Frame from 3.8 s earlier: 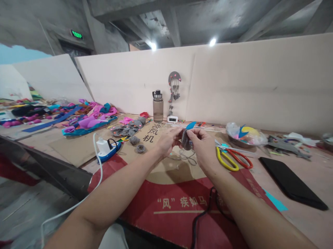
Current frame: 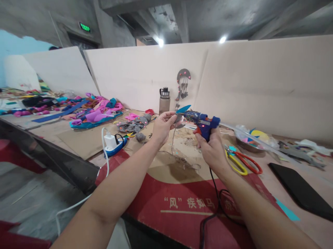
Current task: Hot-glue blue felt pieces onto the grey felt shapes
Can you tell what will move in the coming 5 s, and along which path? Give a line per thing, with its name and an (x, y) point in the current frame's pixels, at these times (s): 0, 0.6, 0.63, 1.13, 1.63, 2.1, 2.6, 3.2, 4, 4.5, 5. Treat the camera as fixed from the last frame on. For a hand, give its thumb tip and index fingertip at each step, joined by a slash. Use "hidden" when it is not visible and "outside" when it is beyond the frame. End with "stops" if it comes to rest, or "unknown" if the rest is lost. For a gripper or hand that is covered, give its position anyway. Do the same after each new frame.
blue felt crescent wrapped in grey yarn: (181, 116) (181, 114) (181, 114) (181, 115) (181, 113) (180, 113) (183, 115) (194, 123) (196, 126) (194, 127) (192, 127)
blue hot glue gun: (204, 122) (203, 122) (203, 122) (202, 122) (204, 122) (207, 121) (197, 142) (201, 149) stops
left hand: (180, 114)/(175, 114) (180, 115)/(177, 115) (181, 115)/(177, 115) (180, 115)/(177, 115) (179, 114)/(176, 114) (177, 112)/(174, 113) (182, 116)/(179, 116) (191, 124)/(190, 124) (193, 126)/(192, 125) (191, 125)/(188, 126) (189, 125)/(186, 125)
right hand: (197, 132)/(198, 125) (196, 133)/(198, 125) (196, 133)/(197, 125) (196, 133)/(197, 125) (198, 132)/(200, 124) (200, 131)/(203, 125) (195, 140)/(205, 143) (193, 131)/(198, 128) (196, 132)/(193, 129) (194, 133)/(191, 130) (195, 133)/(193, 133)

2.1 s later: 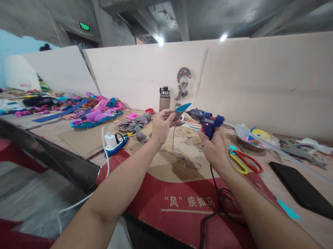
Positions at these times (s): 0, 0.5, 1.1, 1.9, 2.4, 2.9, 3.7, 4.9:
blue felt crescent wrapped in grey yarn: (180, 112) (183, 115) (195, 122) (196, 125) (195, 126) (193, 126) (195, 127) (196, 127)
blue hot glue gun: (208, 120) (198, 141) (202, 148) stops
left hand: (178, 112)/(175, 113) (182, 115)/(179, 115) (192, 124)/(190, 123) (193, 126)/(192, 124) (192, 124)/(188, 125) (189, 125)/(186, 124) (191, 125)/(188, 126) (191, 126)/(190, 125)
right hand: (200, 130)/(203, 124) (195, 140)/(205, 142) (194, 130)/(199, 128) (196, 131)/(193, 129) (195, 132)/(191, 129) (195, 133)/(194, 132) (204, 128)/(203, 129) (201, 128)/(202, 131)

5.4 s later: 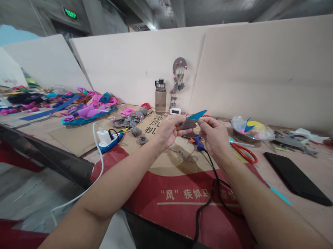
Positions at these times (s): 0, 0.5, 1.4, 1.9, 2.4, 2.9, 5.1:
blue felt crescent wrapped in grey yarn: (192, 120) (190, 120) (194, 120) (182, 120) (178, 115) (186, 121) (173, 111)
blue hot glue gun: (197, 140) (197, 140) (197, 140) (197, 140) (197, 140) (197, 140) (194, 115)
left hand: (187, 118)/(187, 118) (185, 117)/(187, 117) (196, 129)/(189, 125) unknown
right hand: (197, 120)/(198, 123) (195, 121)/(197, 125) (200, 122)/(197, 123) (188, 128)/(185, 125) (187, 127)/(186, 128) (196, 122)/(195, 125) (191, 127)/(192, 120)

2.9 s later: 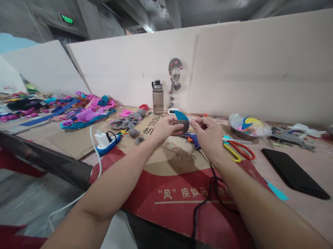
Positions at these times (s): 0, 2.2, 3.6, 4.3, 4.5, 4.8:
blue felt crescent wrapped in grey yarn: (182, 121) (169, 111) stops
blue hot glue gun: (193, 138) (190, 115) (189, 116) (192, 116) stops
left hand: (186, 126)/(181, 125) (170, 112)/(167, 113) (171, 113)/(170, 114) (169, 112)/(168, 113) stops
right hand: (192, 121)/(191, 125) (187, 126)/(188, 120) (186, 127)/(187, 114) (189, 125)/(191, 113) stops

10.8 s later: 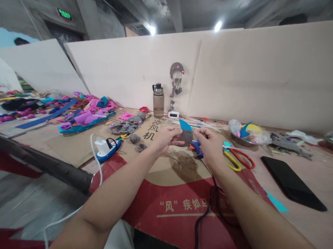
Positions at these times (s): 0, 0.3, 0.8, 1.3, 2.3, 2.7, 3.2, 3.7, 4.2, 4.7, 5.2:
left hand: (184, 131)/(180, 134) (184, 131)/(181, 133) (183, 130)/(181, 132) (183, 130)/(180, 132) (185, 131)/(182, 133) (183, 131)/(182, 132) (182, 132)/(181, 133) (184, 131)/(183, 133) (185, 131)/(181, 133) (192, 141)/(185, 136) (192, 136)/(185, 134)
right hand: (194, 131)/(194, 135) (193, 132)/(194, 135) (193, 131)/(195, 133) (192, 131)/(194, 133) (190, 132)/(193, 136) (189, 132)/(192, 136) (189, 133)/(192, 138) (191, 132)/(195, 136) (193, 132)/(196, 136) (189, 133)/(190, 136) (189, 133)/(187, 133)

